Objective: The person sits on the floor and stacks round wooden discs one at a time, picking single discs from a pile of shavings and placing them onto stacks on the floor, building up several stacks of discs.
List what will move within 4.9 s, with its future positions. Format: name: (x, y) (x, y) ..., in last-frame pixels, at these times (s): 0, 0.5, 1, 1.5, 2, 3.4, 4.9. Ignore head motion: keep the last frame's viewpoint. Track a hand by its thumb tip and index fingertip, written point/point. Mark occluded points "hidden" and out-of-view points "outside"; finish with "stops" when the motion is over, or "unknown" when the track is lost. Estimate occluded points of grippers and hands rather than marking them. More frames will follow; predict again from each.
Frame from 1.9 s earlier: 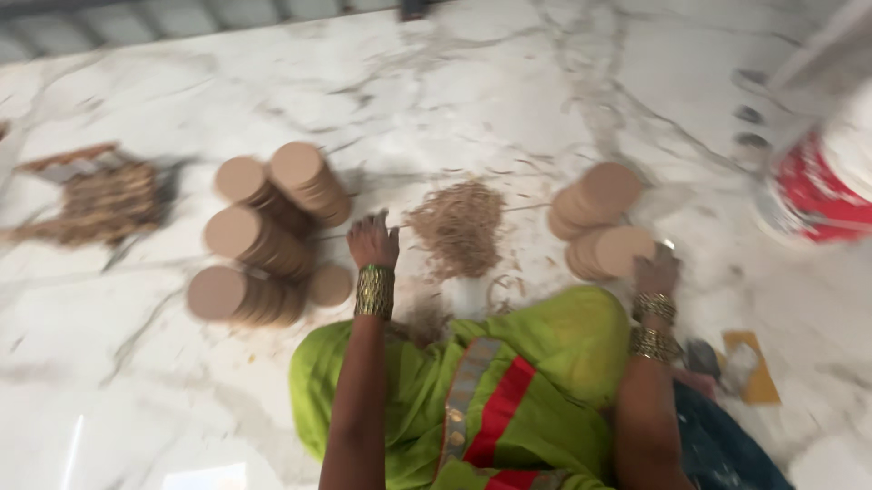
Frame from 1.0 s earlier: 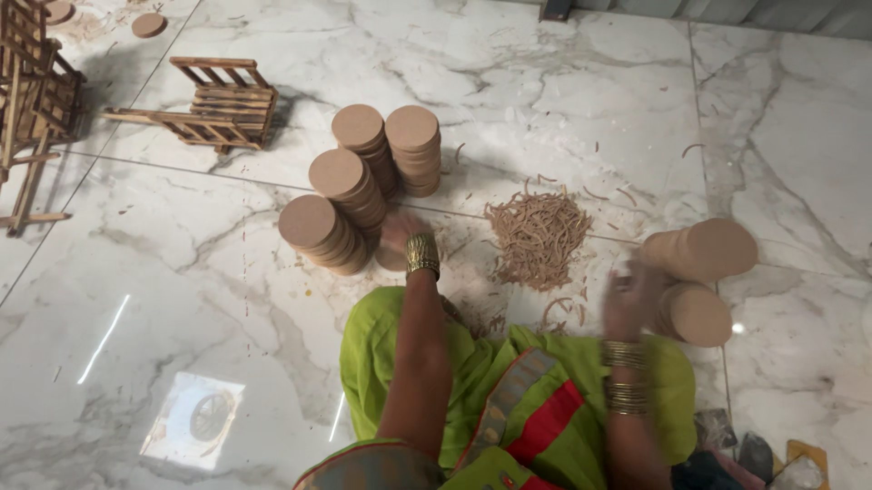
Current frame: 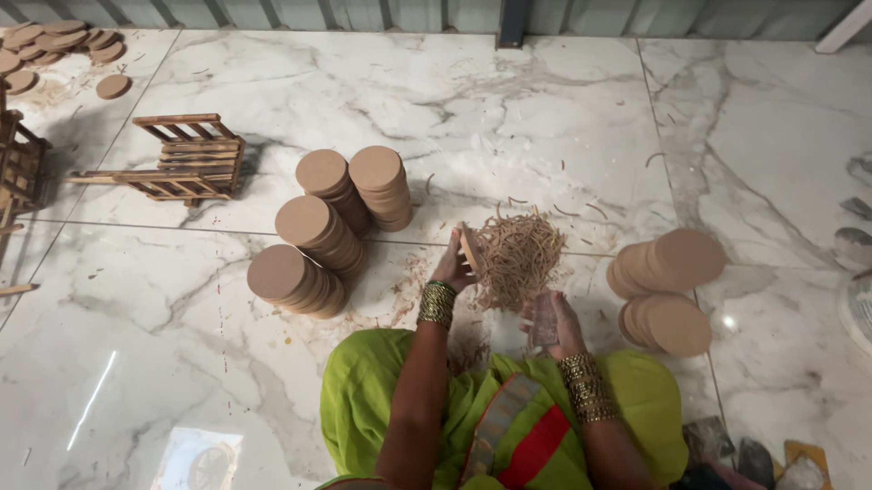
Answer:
round brown disc: (469, 249) (490, 279) (493, 275) (499, 281) (510, 303) (677, 323) (672, 307)
left hand: (458, 223)/(475, 229) (479, 259)/(505, 259) (480, 254)/(492, 253) (490, 266)/(509, 267) (493, 250)/(503, 254) (469, 246)/(461, 237) (317, 253)/(251, 233)
right hand: (553, 283)/(535, 284) (475, 306)/(485, 270) (478, 268)/(491, 242) (471, 265)/(485, 249) (481, 242)/(483, 246) (690, 308)/(699, 311) (698, 310)/(671, 299)

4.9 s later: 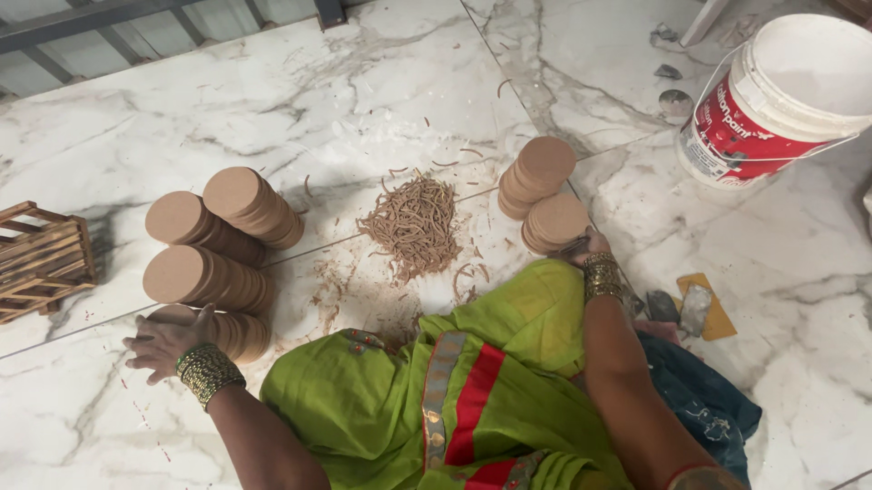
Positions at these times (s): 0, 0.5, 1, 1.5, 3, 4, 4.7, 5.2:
round brown disc: (169, 331) (169, 331) (169, 331) (216, 281) (386, 276) (454, 232) (568, 215) (559, 213)
left hand: (215, 303)/(127, 314) (215, 306)/(129, 313) (213, 307)/(124, 314) (174, 285)/(186, 258) (362, 249)/(373, 248) (402, 261)/(402, 255) (378, 264)/(374, 254) (380, 263)/(374, 254)
right hand: (580, 206)/(558, 206) (578, 210)/(558, 209) (580, 206)/(561, 213) (631, 201)/(615, 212) (347, 260)/(353, 239) (458, 215)/(461, 197) (569, 215)/(580, 209) (568, 215)/(565, 220)

